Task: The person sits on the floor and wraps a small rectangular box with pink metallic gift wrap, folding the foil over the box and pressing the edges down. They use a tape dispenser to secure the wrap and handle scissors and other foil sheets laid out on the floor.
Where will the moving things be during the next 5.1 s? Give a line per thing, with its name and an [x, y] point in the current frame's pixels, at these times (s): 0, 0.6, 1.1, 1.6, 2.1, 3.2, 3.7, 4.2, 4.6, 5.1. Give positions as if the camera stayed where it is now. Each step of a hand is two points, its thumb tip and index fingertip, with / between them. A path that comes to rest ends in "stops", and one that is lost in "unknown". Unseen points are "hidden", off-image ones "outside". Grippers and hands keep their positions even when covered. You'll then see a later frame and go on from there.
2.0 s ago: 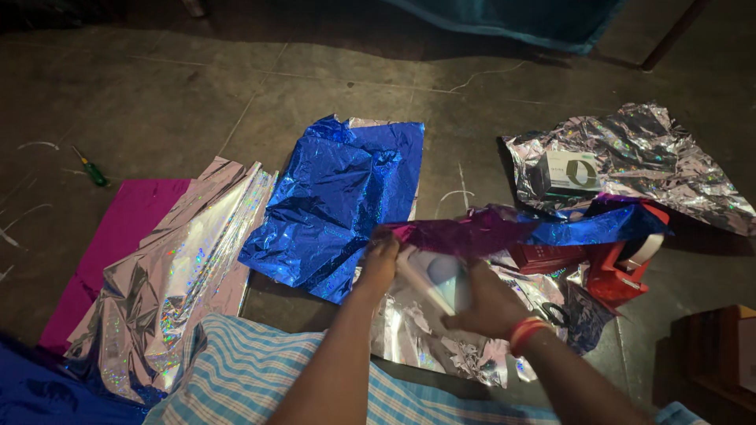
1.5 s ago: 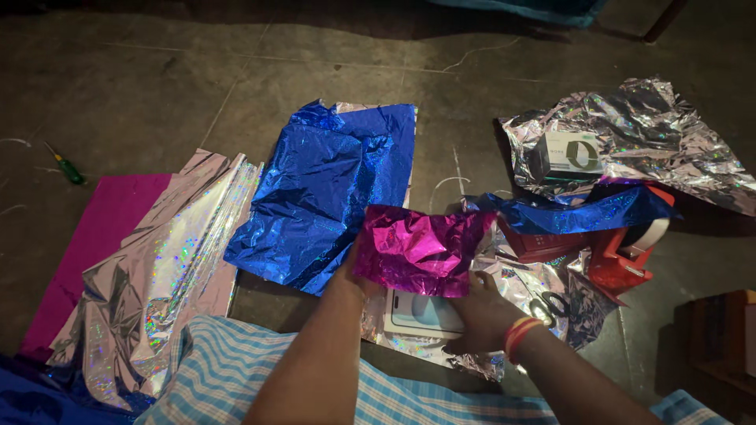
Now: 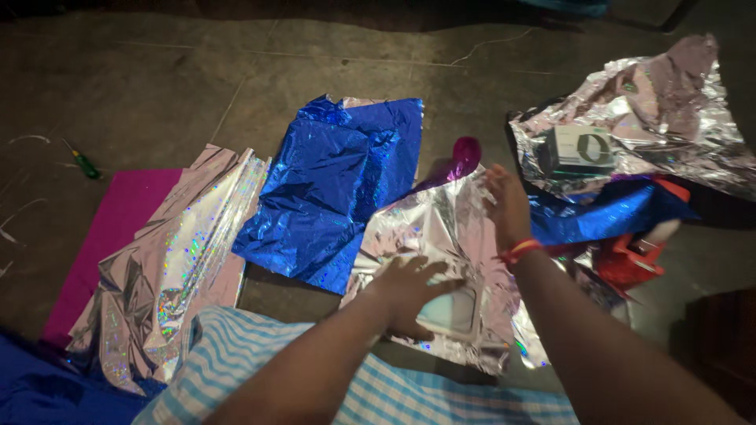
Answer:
white phone box: [444, 307] [453, 293] [450, 289] [441, 292] [439, 285] [417, 283] [430, 270] hidden hidden hidden
pink metallic foil wrapping sheet: [437, 246] [436, 242] [423, 244] [431, 244] [434, 252] [421, 249] [443, 245] [446, 229] [448, 230] [442, 233]
left hand: [429, 342]/[467, 280] [434, 338]/[447, 263] [434, 325]/[444, 261] [424, 345]/[426, 298] [399, 306]/[397, 302] [429, 335]/[438, 305] [426, 317]/[425, 298] [444, 290]/[443, 265] [439, 224]/[424, 200] [409, 185]/[405, 187]
right hand: [501, 173]/[494, 165] [462, 355]/[459, 340] [465, 347]/[466, 349] [466, 318]/[467, 309] [485, 310]/[482, 305] [441, 278]/[441, 263] [448, 268]/[451, 266] [478, 309]/[477, 267] [475, 289]/[469, 257] [470, 283]/[462, 256]

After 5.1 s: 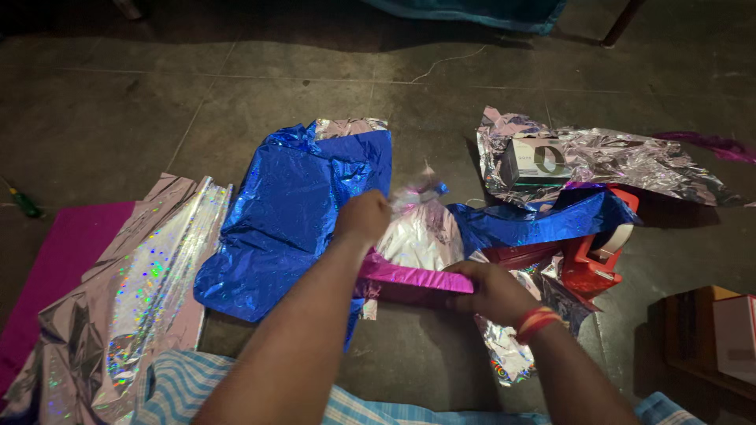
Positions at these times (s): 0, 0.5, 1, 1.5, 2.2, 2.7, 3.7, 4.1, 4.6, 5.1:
pink metallic foil wrapping sheet: [419, 257] [418, 280] [432, 286] [432, 288] [422, 287] [424, 294] [426, 290] [423, 284] [406, 281] [407, 280]
left hand: [384, 211]/[380, 213] [366, 234]/[364, 224] [408, 292]/[399, 215] [406, 288]/[420, 281] [402, 323]/[419, 287] [407, 322]/[412, 317] [396, 315]/[414, 296] [389, 313]/[408, 288] [384, 309]/[397, 284] [382, 312]/[398, 285]
right hand: [449, 307]/[439, 280] [462, 302]/[458, 270] [454, 297]/[455, 265] [450, 291]/[476, 239] [468, 282]/[461, 251] [462, 306]/[462, 267] [435, 329]/[444, 303] [450, 316]/[441, 291] [600, 234]/[621, 234] [582, 279]/[599, 267]

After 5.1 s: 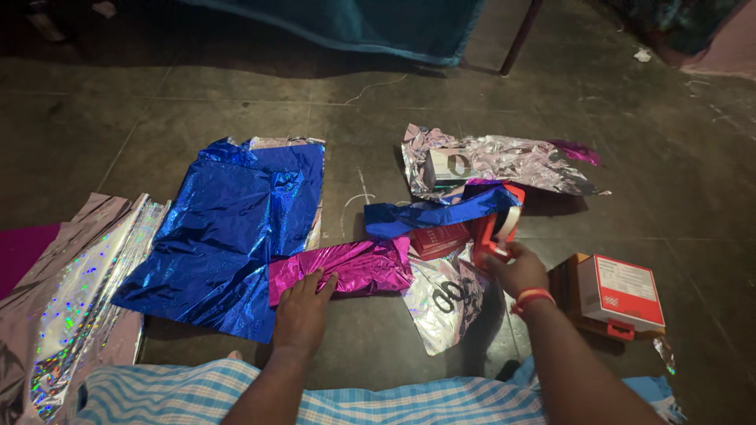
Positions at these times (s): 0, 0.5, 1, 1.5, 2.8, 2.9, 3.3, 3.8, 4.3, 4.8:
pink metallic foil wrapping sheet: [343, 268] [346, 267] [345, 265] [347, 266] [353, 269] [352, 270] [359, 267] [358, 266] [357, 296] [356, 277]
left hand: [321, 298]/[335, 273] [321, 297]/[334, 272] [323, 294]/[336, 270] [324, 293]/[336, 272] [351, 322]/[347, 277] [352, 319]/[347, 277] [351, 290]/[348, 249] [342, 301]/[346, 241] [349, 304]/[336, 267] [346, 287]/[350, 265]
right hand: [488, 259]/[502, 249] [521, 256]/[524, 257] [531, 269]/[544, 286] [534, 304]/[530, 294] [367, 279]/[374, 250] [368, 287]/[373, 249] [375, 293]/[376, 265] [372, 290]/[373, 263] [369, 325]/[368, 235] [362, 292]/[362, 231]

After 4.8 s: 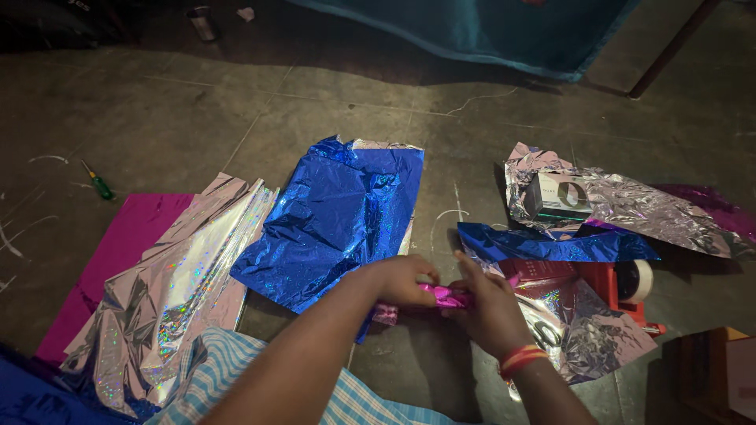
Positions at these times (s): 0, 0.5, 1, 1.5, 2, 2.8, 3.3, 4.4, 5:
pink metallic foil wrapping sheet: [444, 296] [447, 285] [447, 285] [442, 286] [444, 287] [444, 286] [443, 288] [445, 284] [450, 340]
left hand: [433, 305]/[436, 283] [433, 301]/[439, 287] [425, 299]/[436, 292] [426, 304]/[441, 292] [427, 314]/[439, 299] [428, 311]/[450, 290] [432, 309]/[446, 288] [436, 292]/[431, 258] [425, 295]/[420, 295]
right hand: [448, 314]/[458, 250] [464, 299]/[465, 258] [467, 299]/[464, 275] [464, 295]/[469, 288] [453, 296]/[445, 302] [452, 296]/[442, 306] [448, 299]/[445, 306] [479, 307]/[475, 315] [463, 300]/[455, 284]

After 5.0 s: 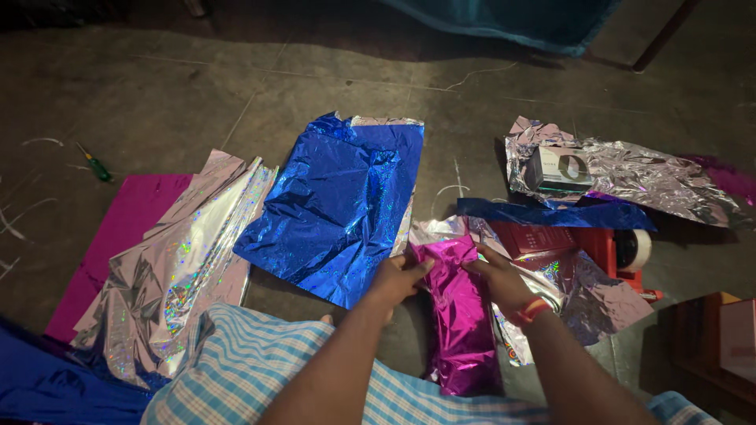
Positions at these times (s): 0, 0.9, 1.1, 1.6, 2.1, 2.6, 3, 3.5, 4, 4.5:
pink metallic foil wrapping sheet: [457, 307] [426, 264] [437, 257] [437, 247] [442, 247] [442, 244] [442, 237] stops
left hand: [431, 264]/[427, 264] [406, 215]/[401, 213] [434, 253]/[425, 260] [425, 264]/[428, 265] [388, 277]/[401, 258] [415, 298]/[424, 287] [418, 292]/[434, 277] [435, 299]/[442, 281] [429, 285]/[443, 276] [438, 284]/[447, 269]
right hand: [469, 268]/[461, 253] [457, 287]/[450, 281] [469, 261]/[449, 267] [471, 301]/[465, 246] [474, 302]/[452, 271] [467, 309]/[448, 291] [468, 291]/[455, 277] [463, 284]/[461, 278] [458, 300]/[466, 264] [467, 277]/[464, 268]

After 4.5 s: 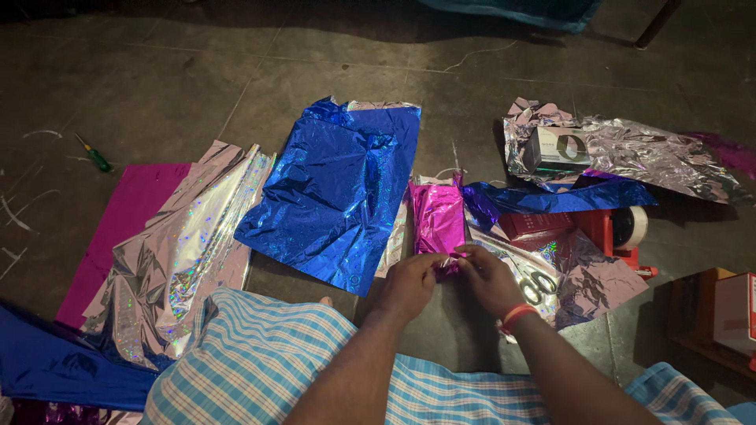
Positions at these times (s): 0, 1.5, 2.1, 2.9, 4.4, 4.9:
left hand: [434, 270]/[442, 255] [430, 291]/[422, 269] [419, 271]/[425, 244] [435, 279]/[429, 270] [436, 265]/[437, 252] [436, 267]/[432, 250]
right hand: [462, 264]/[458, 255] [449, 272]/[449, 265] [441, 275]/[436, 258] [442, 272]/[445, 270] [454, 264]/[458, 256] [443, 291]/[445, 270]

